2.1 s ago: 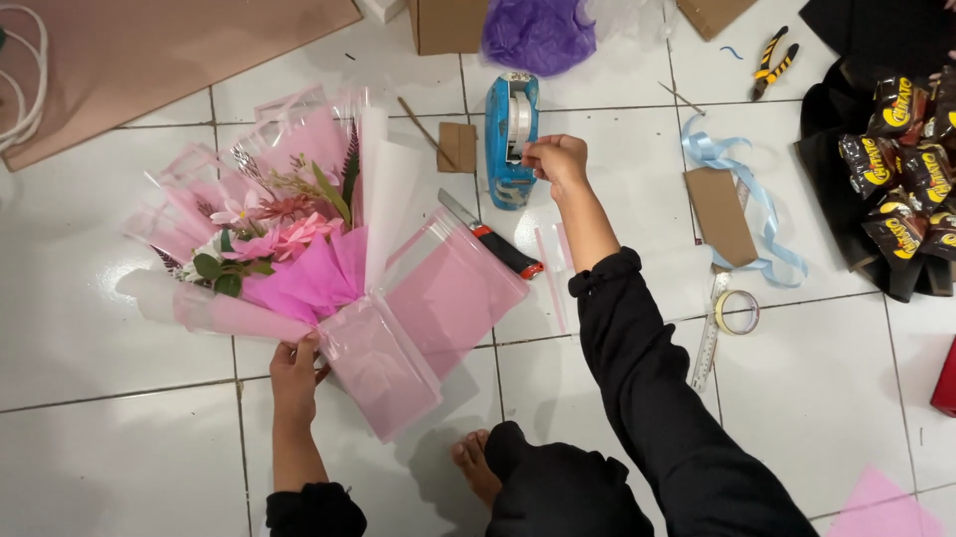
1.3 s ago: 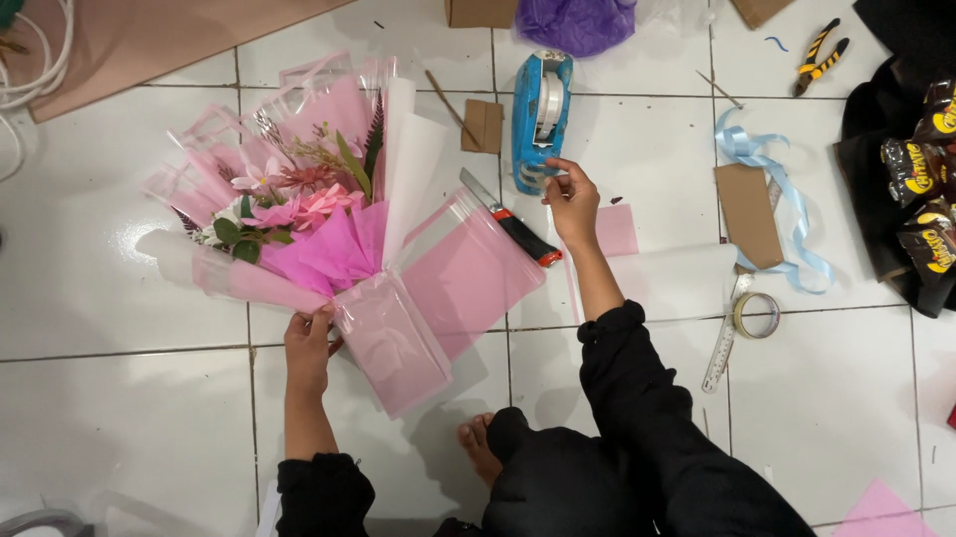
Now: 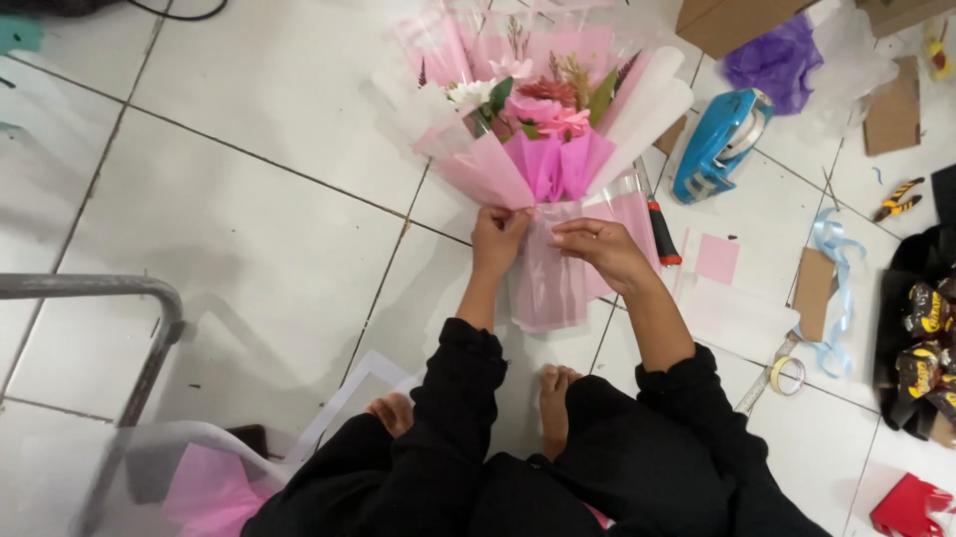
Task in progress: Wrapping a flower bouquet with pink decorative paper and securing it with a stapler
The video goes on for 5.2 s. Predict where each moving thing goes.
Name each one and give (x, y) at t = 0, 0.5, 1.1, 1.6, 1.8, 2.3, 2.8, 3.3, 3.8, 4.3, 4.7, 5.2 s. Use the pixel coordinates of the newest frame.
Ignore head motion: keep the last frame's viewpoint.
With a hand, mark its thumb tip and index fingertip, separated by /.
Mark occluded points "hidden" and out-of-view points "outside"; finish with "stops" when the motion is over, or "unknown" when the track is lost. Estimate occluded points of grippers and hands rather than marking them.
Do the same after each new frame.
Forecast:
pink wrapped flower bouquet: (550, 157) (580, 169) (577, 167) (573, 167) (573, 169) (569, 171) (580, 167) (594, 167) (606, 170) (603, 171) (609, 167) (645, 163)
strip of clear tape: (547, 233) (578, 245) (552, 229) (536, 236) (534, 234) (532, 234) hidden hidden hidden hidden hidden hidden
left hand: (529, 213)/(507, 214) (564, 225)/(538, 227) (554, 223)/(541, 227) (523, 236)/(534, 230) (529, 238)/(534, 233) (529, 235)/(530, 236) (530, 227)/(532, 230) (540, 226)/(543, 228) (549, 224)/(550, 228) (548, 226)/(547, 228) (564, 219)/(565, 224) (597, 213)/(595, 216)
right hand: (554, 240)/(554, 226) (586, 250)/(589, 243) (551, 233)/(556, 223) (535, 236)/(541, 230) (535, 233)/(539, 227) (538, 234)/(540, 236) (541, 226)/(547, 231) (555, 225)/(561, 227) (566, 227)/(574, 229) (564, 227)/(573, 232) (590, 224)/(598, 223) (623, 220)/(634, 220)

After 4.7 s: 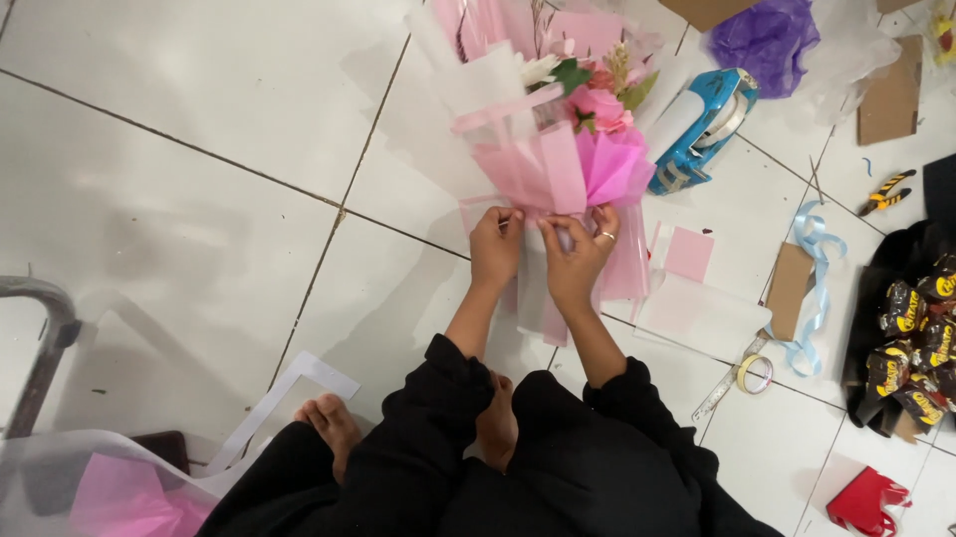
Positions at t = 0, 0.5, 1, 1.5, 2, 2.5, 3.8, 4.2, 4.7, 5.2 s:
pink wrapped flower bouquet: (565, 157) (608, 153) (624, 155) (624, 153) (625, 156) (625, 154) (597, 156) (553, 149) (543, 145) (546, 154)
left hand: (516, 213)/(518, 217) (550, 208)/(550, 210) (563, 207)/(564, 212) (564, 205)/(565, 209) (562, 207)/(563, 202) (556, 205)/(551, 196) (551, 229)/(544, 210) (511, 207)/(491, 201) (508, 201)/(484, 207) (574, 270)/(579, 250)
right hand: (541, 221)/(549, 220) (578, 217)/(590, 218) (595, 217)/(601, 222) (592, 215)/(597, 220) (591, 216)/(596, 222) (594, 218)/(599, 222) (561, 233)/(584, 225) (506, 244)/(572, 222) (530, 230)/(565, 208) (676, 248)/(572, 234)

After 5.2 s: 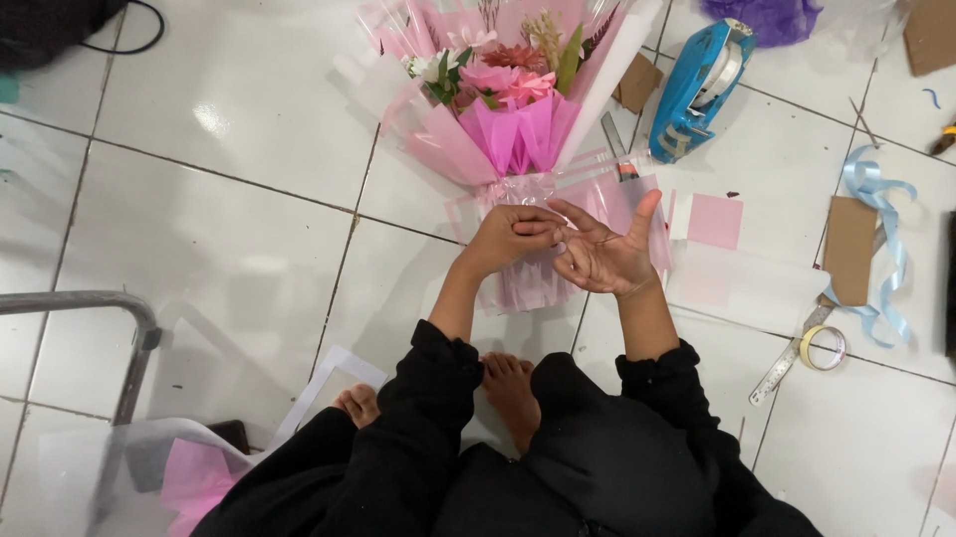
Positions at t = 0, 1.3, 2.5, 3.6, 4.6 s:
pink wrapped flower bouquet: (515, 131) (517, 135) (801, 201) (779, 194) (753, 197)
left hand: (560, 238)/(564, 219) (503, 185)/(457, 195) (781, 207)/(702, 127) (706, 160)/(675, 99) (653, 22)/(641, 13)
right hand: (660, 202)/(551, 203) (552, 206)/(567, 189) (691, 290)/(726, 249) (677, 284)/(728, 240) (674, 287)/(710, 238)

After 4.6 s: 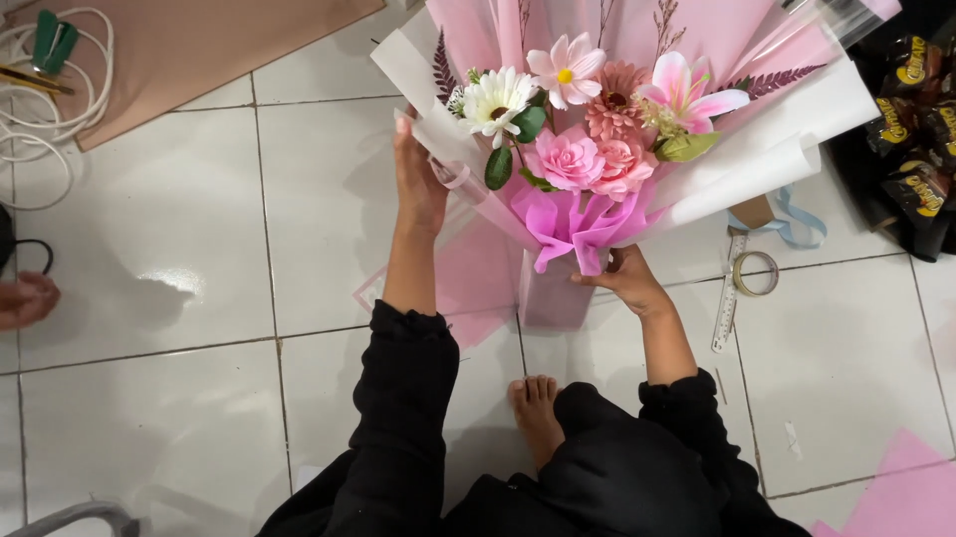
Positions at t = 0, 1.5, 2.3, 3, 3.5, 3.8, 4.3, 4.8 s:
pink wrapped flower bouquet: (590, 186) (536, 178) (355, 214) (340, 203) (323, 200) stops
pink sheet with clear border: (481, 268) (481, 268) (481, 268) (485, 258) (518, 243) (575, 232) (650, 210) (628, 230)
pink sheet with clear border: (448, 301) (448, 301) (448, 301) (448, 301) (454, 293) (468, 287) (494, 288) (496, 278)
left hand: (397, 106)/(408, 91) (291, 179)/(324, 176) (294, 271)/(307, 275) (337, 250)/(268, 270) (443, 302)/(421, 279) (477, 307)/(439, 281) (479, 289)/(444, 267) (473, 285)/(464, 275)
right hand: (571, 287)/(584, 231) (530, 288)/(540, 225) (399, 281)/(412, 241) (503, 234)/(519, 210) (573, 213)/(578, 209) (624, 212)/(630, 202) (714, 204)/(722, 191) (585, 249)/(589, 250)

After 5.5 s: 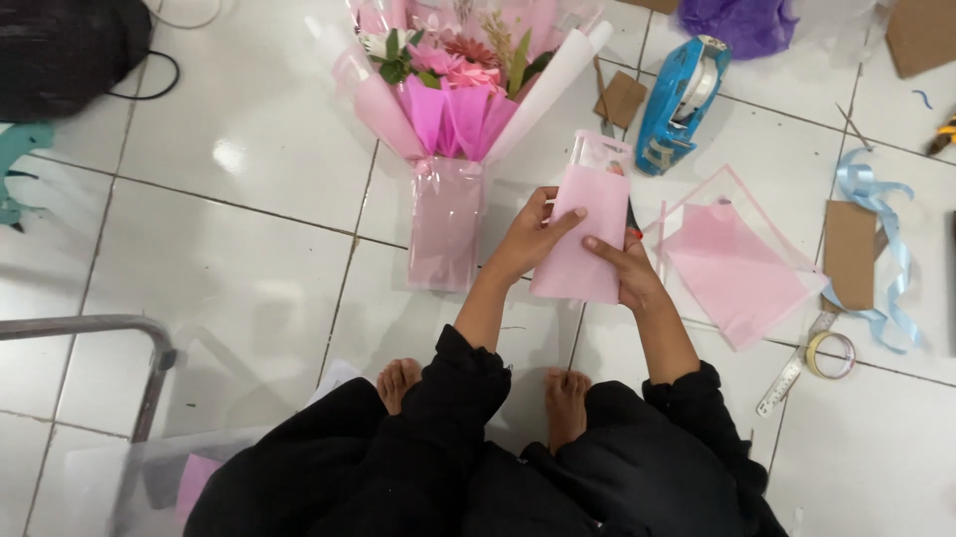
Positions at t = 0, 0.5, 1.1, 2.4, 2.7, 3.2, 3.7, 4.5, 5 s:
pink sheet with clear border: (586, 224) (563, 154) (478, 149) (543, 194) (525, 197) (517, 202) stops
left hand: (578, 214)/(569, 195) (490, 228)/(450, 200) (480, 163)/(450, 146) (521, 209)/(519, 152) (525, 218)/(510, 178) (516, 216)/(499, 178) (519, 227)/(494, 180) stops
right hand: (582, 240)/(590, 219) (588, 171)/(596, 148) (555, 159)/(555, 123) (559, 180)/(562, 169) (554, 193)/(572, 166) (549, 197)/(556, 183) (536, 203)/(548, 183) stops

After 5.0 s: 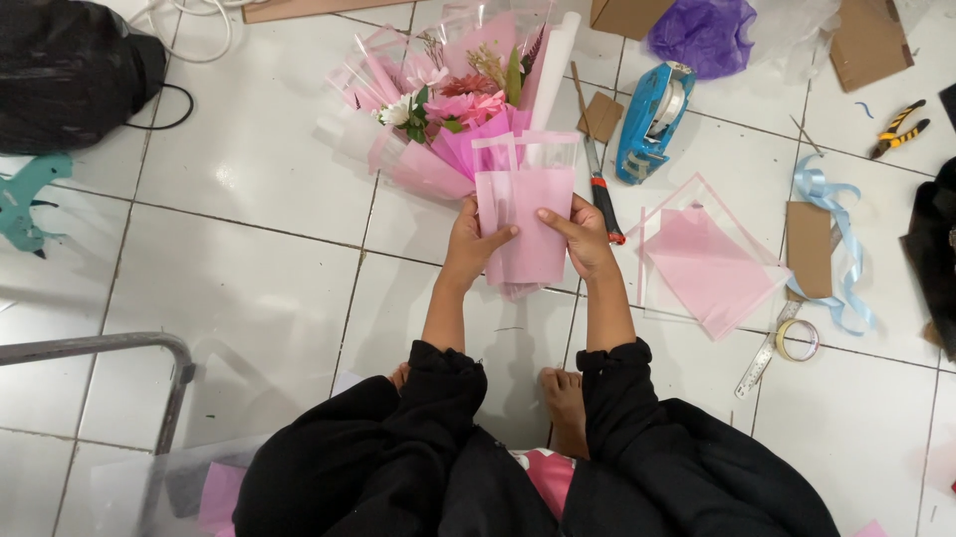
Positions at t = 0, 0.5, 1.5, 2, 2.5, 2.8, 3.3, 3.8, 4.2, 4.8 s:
pink sheet with clear border: (524, 213) (526, 212) (526, 213) (525, 214) (533, 210) (532, 209) (529, 206) (530, 205) (527, 207) (554, 201)
left hand: (520, 231)/(498, 195) (523, 231)/(500, 197) (527, 229)/(503, 197) (527, 231)/(500, 196) (515, 222)/(501, 198) (509, 220)/(490, 195) (506, 213)/(484, 189) (509, 213)/(486, 189) (507, 214)/(496, 196) (527, 211)/(525, 190)
right hand: (536, 214)/(546, 196) (538, 213)/(548, 195) (537, 210)/(543, 191) (533, 212)/(539, 192) (534, 212)/(547, 190) (540, 210)/(556, 188) (547, 210)/(563, 193) (547, 210)/(563, 192) (547, 212)/(561, 193) (567, 202)/(581, 186)

